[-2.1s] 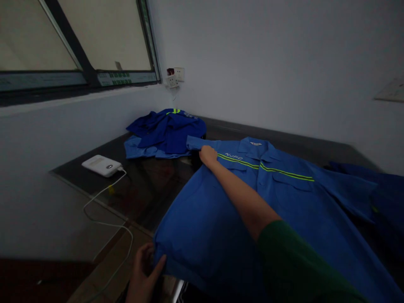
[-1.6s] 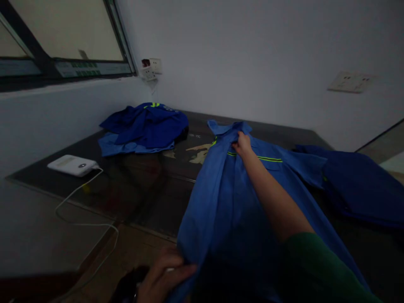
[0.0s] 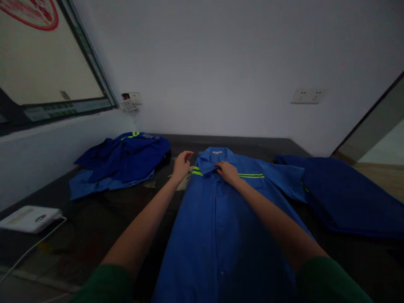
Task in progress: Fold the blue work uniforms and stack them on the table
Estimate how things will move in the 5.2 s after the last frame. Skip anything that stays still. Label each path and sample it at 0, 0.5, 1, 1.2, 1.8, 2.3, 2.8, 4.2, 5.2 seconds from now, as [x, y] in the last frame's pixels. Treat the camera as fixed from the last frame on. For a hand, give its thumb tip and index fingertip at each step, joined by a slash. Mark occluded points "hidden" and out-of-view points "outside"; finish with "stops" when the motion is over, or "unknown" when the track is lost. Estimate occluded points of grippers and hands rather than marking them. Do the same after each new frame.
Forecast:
light blue work shirt with neon stripes: [221, 217] [223, 206] [223, 207] [223, 206] [224, 210] [219, 204] [219, 208] [218, 204] [219, 222]
left hand: [187, 162]/[194, 154] [205, 153]/[207, 154] [203, 153]/[203, 156] [204, 153]/[204, 155] [202, 149]/[203, 148] [204, 174]/[198, 166] [204, 174]/[198, 166] [208, 178]/[209, 169] [201, 179]/[209, 173]
right hand: [217, 169]/[214, 166] [224, 158]/[224, 167] [227, 175]/[233, 163] [229, 176]/[239, 164] [231, 177]/[229, 179] [193, 160]/[191, 160] [195, 153]/[198, 148] [192, 154]/[191, 148] [214, 180]/[212, 179]

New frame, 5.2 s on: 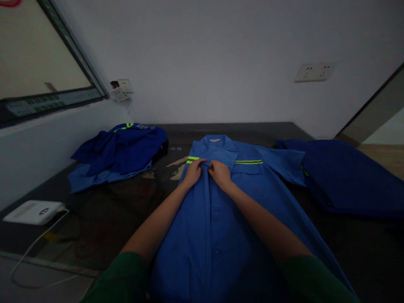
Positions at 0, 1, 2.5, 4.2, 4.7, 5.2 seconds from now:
light blue work shirt with neon stripes: [218, 209] [220, 210] [217, 200] [226, 215] [222, 228] [221, 230]
left hand: [198, 168]/[207, 162] [205, 170]/[211, 167] [202, 150]/[198, 146] unknown
right hand: [211, 169]/[209, 168] [212, 176]/[209, 178] [210, 170]/[211, 170] [204, 172]/[202, 167] [201, 181]/[204, 170] [201, 181]/[205, 170]

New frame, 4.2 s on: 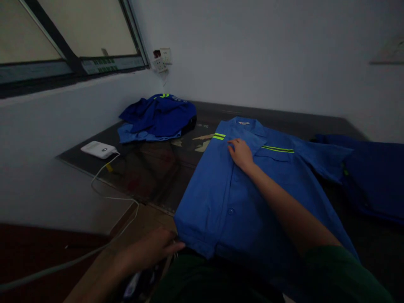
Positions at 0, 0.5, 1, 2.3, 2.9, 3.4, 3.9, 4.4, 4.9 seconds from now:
light blue work shirt with neon stripes: [243, 189] [240, 195] [239, 196] [240, 198] [239, 198] [240, 196] [237, 192] stops
right hand: [230, 147]/[229, 143] [225, 155]/[229, 147] [225, 155]/[230, 147] [230, 154]/[231, 147] [236, 149]/[230, 144] [243, 151]/[242, 147] [244, 157]/[242, 157] [242, 158]/[241, 158] [238, 159]/[235, 158]

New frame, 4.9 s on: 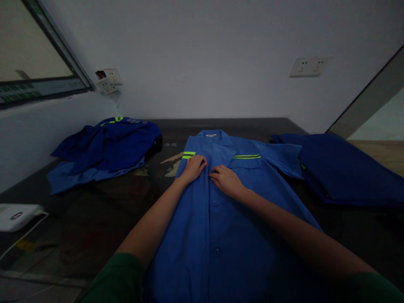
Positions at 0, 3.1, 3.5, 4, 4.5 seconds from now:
light blue work shirt with neon stripes: [219, 212] [236, 222] [218, 221] [213, 214] [212, 219]
left hand: [206, 163]/[206, 164] [234, 129]/[234, 122] [203, 154]/[202, 141] [192, 149]/[195, 142] [190, 156]/[191, 149]
right hand: [212, 178]/[209, 176] outside outside outside outside

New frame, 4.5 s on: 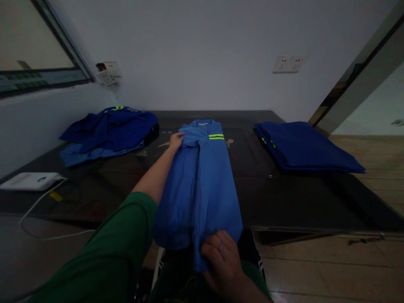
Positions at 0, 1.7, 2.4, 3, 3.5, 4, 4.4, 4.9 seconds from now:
light blue work shirt with neon stripes: [199, 181] [203, 172] [202, 170] [204, 170] [198, 171] stops
left hand: [183, 139]/[184, 134] [202, 185]/[221, 172] [205, 178]/[215, 166] [201, 168]/[205, 155] [190, 147]/[195, 144] [194, 148]/[201, 146] [192, 151]/[197, 150] [196, 151]/[198, 151]
right hand: [205, 257]/[197, 250] [215, 123]/[214, 124] [217, 123]/[218, 123] [214, 125]/[214, 123] [202, 145]/[199, 147] [204, 142]/[201, 144] [201, 145]/[199, 143] [200, 147]/[198, 145]

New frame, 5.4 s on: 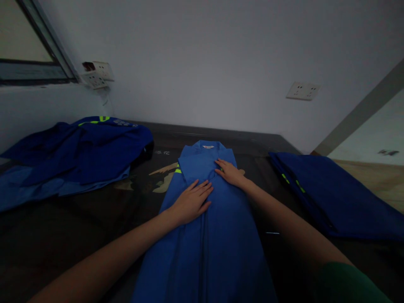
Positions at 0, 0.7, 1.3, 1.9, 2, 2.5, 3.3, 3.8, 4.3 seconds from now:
left hand: [211, 203]/[214, 190] [210, 203]/[214, 189] [210, 204]/[215, 189] [207, 195]/[208, 184] [208, 196]/[210, 186] [204, 195]/[208, 190] [204, 195]/[205, 195] [203, 194]/[206, 195] [206, 196]/[211, 187]
right hand: [216, 170]/[215, 162] [208, 168]/[210, 160] [212, 154]/[215, 148] [211, 182]/[211, 182] [212, 181]/[212, 182] [210, 181]/[210, 182] [209, 179]/[210, 181] [210, 178]/[210, 179] [209, 179]/[204, 171]

